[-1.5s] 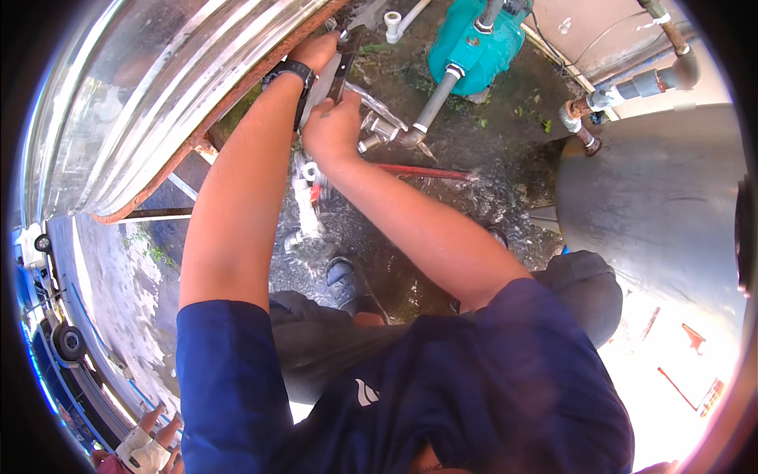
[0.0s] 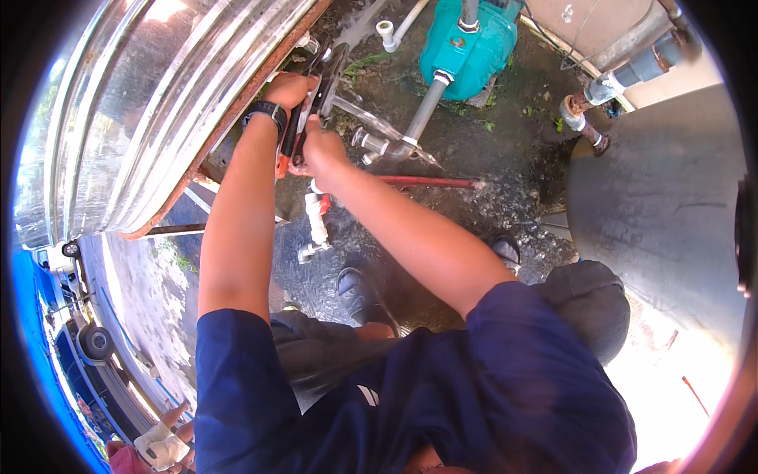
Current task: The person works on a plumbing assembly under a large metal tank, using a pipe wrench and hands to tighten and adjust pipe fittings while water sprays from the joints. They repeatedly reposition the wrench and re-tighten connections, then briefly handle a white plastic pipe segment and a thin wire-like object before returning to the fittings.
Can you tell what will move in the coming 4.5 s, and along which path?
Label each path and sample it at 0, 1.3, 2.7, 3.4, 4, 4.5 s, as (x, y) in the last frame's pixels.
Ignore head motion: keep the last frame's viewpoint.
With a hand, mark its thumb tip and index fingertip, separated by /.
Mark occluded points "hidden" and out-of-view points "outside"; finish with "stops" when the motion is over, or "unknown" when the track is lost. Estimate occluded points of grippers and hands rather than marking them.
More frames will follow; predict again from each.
dark steel pipe wrench: (328, 92) (337, 115) (319, 127) (379, 99) (373, 37) (364, 76)
left hand: (318, 76)/(313, 88) (330, 56)/(325, 66) (326, 52)/(317, 44) (323, 59)/(310, 52) (323, 63)/(309, 60) (321, 63)/(307, 82)
right hand: (317, 111)/(294, 138) (322, 82)/(362, 66) (317, 57)/(361, 52) (333, 68)/(340, 75) (364, 48)/(374, 49) (335, 71)/(354, 78)

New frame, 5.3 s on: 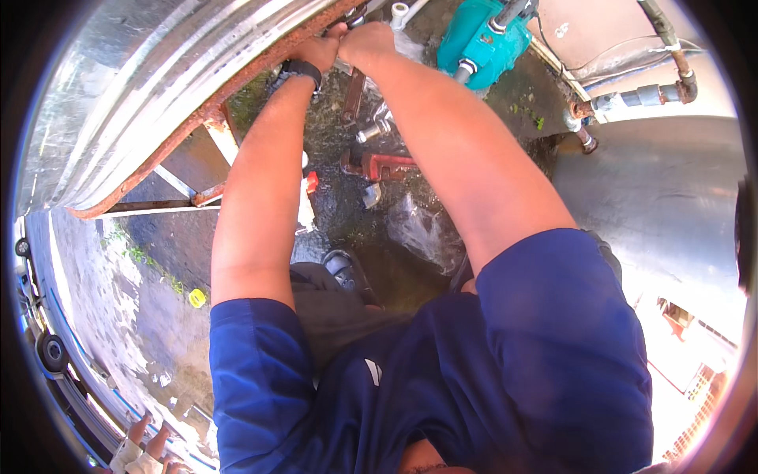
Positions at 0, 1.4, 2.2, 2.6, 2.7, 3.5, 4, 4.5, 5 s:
dark steel pipe wrench: (355, 83) hidden hidden hidden hidden (395, 39) (393, 39) hidden hidden
wrench with orange and black handle: hidden hidden (306, 48) (306, 53) (311, 55) (313, 41) (318, 37) (316, 41) (310, 49)
left hand: (354, 23)/(320, 42) (326, 34)/(292, 49) (317, 57)/(298, 56) (315, 59)/(303, 60) (318, 57)/(304, 60) (350, 40)/(306, 52) (346, 36)/(305, 54) (342, 45)/(301, 57) (329, 50)/(300, 60)
right hand: (343, 41)/(359, 44) (426, 41)/(428, 45) (444, 8)/(454, 8) outside outside (400, 52)/(416, 63) (404, 66)/(410, 64) (429, 38)/(448, 37) (435, 35)/(456, 40)

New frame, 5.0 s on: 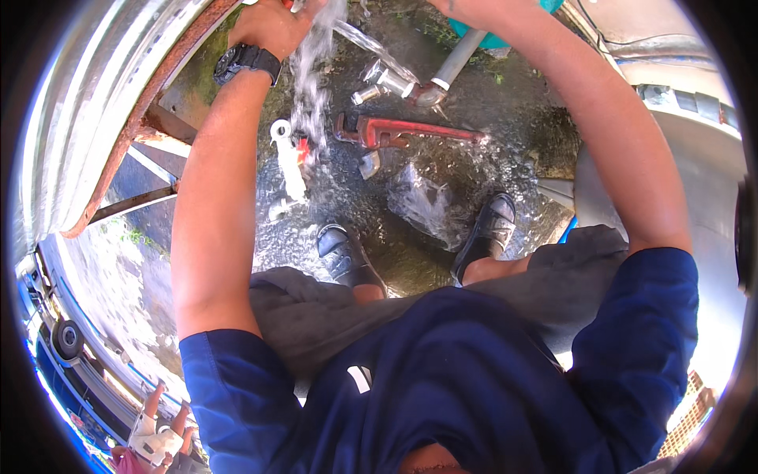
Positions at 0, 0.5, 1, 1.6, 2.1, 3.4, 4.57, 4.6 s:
dark steel pipe wrench: hidden hidden hidden hidden (387, 1) (356, 2) outside outside
wrench with orange and black handle: (288, 5) (286, 6) (289, 7) (295, 2) hidden hidden outside outside
left hand: (310, 4)/(276, 18) (297, 16)/(274, 14) (286, 9)/(279, 13) (318, 7)/(285, 15) (306, 6)/(284, 3) outside outside outside
right hand: outside outside outside outside (379, 21)/(398, 31) (333, 18)/(337, 26) (349, 19)/(344, 31) (352, 21)/(347, 31)

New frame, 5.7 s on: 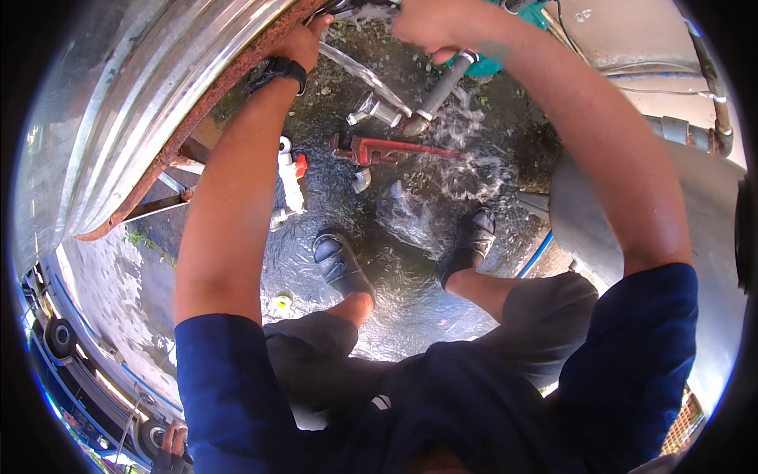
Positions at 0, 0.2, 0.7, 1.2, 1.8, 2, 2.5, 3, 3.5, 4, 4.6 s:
dark steel pipe wrench: (391, 7) (360, 29) (335, 38) (335, 48) (331, 26) (331, 28) (328, 33) (336, 37) (365, 35) (360, 41) (365, 46)
wrench with orange and black handle: (315, 18) (311, 11) (315, 6) (312, 7) (309, 8) (311, 8) (310, 10) (310, 9) (310, 12) (287, 35) (279, 48)
left hand: (329, 18)/(289, 27) (326, 16)/(291, 30) (324, 11)/(296, 18) (304, 14)/(293, 18) (312, 11)/(289, 19) (315, 14)/(292, 22) (314, 13)/(293, 18) (319, 13)/(294, 18) (329, 14)/(297, 22) (301, 44)/(274, 48) (276, 78)/(252, 85)
right hand: (396, 40)/(404, 46) (347, 56)/(358, 51) (314, 64)/(310, 70) (328, 53)/(309, 71) (306, 61)/(275, 61) (303, 63)/(272, 62) (321, 59)/(277, 70) (338, 49)/(301, 79) (368, 40)/(353, 70) (364, 42)/(343, 71) (335, 87)/(347, 94)

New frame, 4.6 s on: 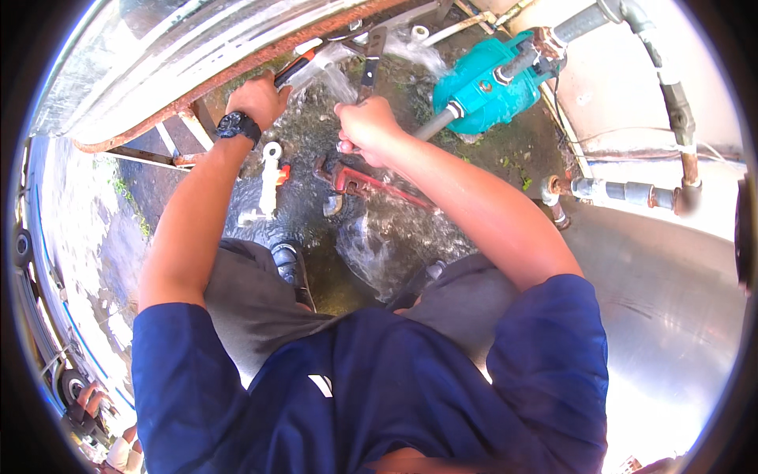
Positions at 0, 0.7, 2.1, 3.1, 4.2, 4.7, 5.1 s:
dark steel pipe wrench: (368, 81) (391, 75) (427, 58) hidden (435, 62) (432, 72) (387, 95)
wrench with orange and black handle: (301, 62) (293, 77) (307, 60) (301, 59) (304, 66) (309, 68) (313, 71)
left hand: (289, 87)/(268, 86) (273, 86)/(277, 77) (274, 85)/(275, 80) (271, 84)/(270, 80) (278, 85)/(278, 85) (296, 83)/(298, 80) (305, 80)/(298, 74)
right hand: (332, 108)/(340, 118) (374, 125)/(388, 110) (436, 72)/(454, 76) (446, 71)/(453, 78) (431, 68)/(460, 75) (409, 63)/(430, 70) (373, 71)/(377, 78)

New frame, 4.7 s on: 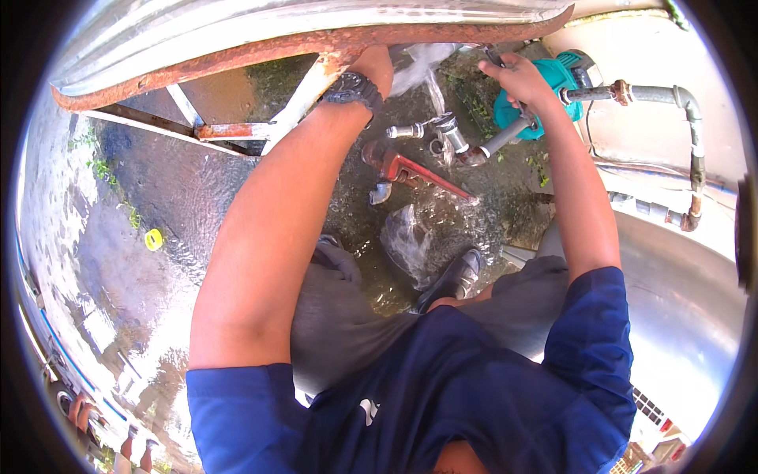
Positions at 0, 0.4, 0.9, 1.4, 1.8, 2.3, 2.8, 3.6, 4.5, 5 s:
dark steel pipe wrench: (507, 78) (468, 92) (422, 144) (488, 99) (489, 76) (507, 66) (522, 76) hidden (491, 86) (405, 174)
wrench with orange and black handle: (392, 45) (398, 49) (394, 48) (392, 42) (391, 38) (389, 37) (385, 37) (380, 35) (385, 33) (383, 43)
left hand: (379, 58)/(373, 54) (390, 57)/(376, 48) (382, 63)/(365, 49) (377, 62)/(360, 46) (373, 60)/(351, 48) (373, 59)/(351, 51) (372, 61)/(345, 51) (348, 55)/(341, 46) (378, 50)/(359, 38) (470, 19)/(430, 17)
right hand: (490, 65)/(501, 75) (459, 66)/(458, 72) (408, 145)/(410, 157) (478, 75)/(474, 90) (466, 51)/(469, 76) (478, 57)/(498, 61) (514, 78)/(529, 95) (532, 83)/(534, 88) (468, 55)/(468, 79) (397, 189)/(399, 196)

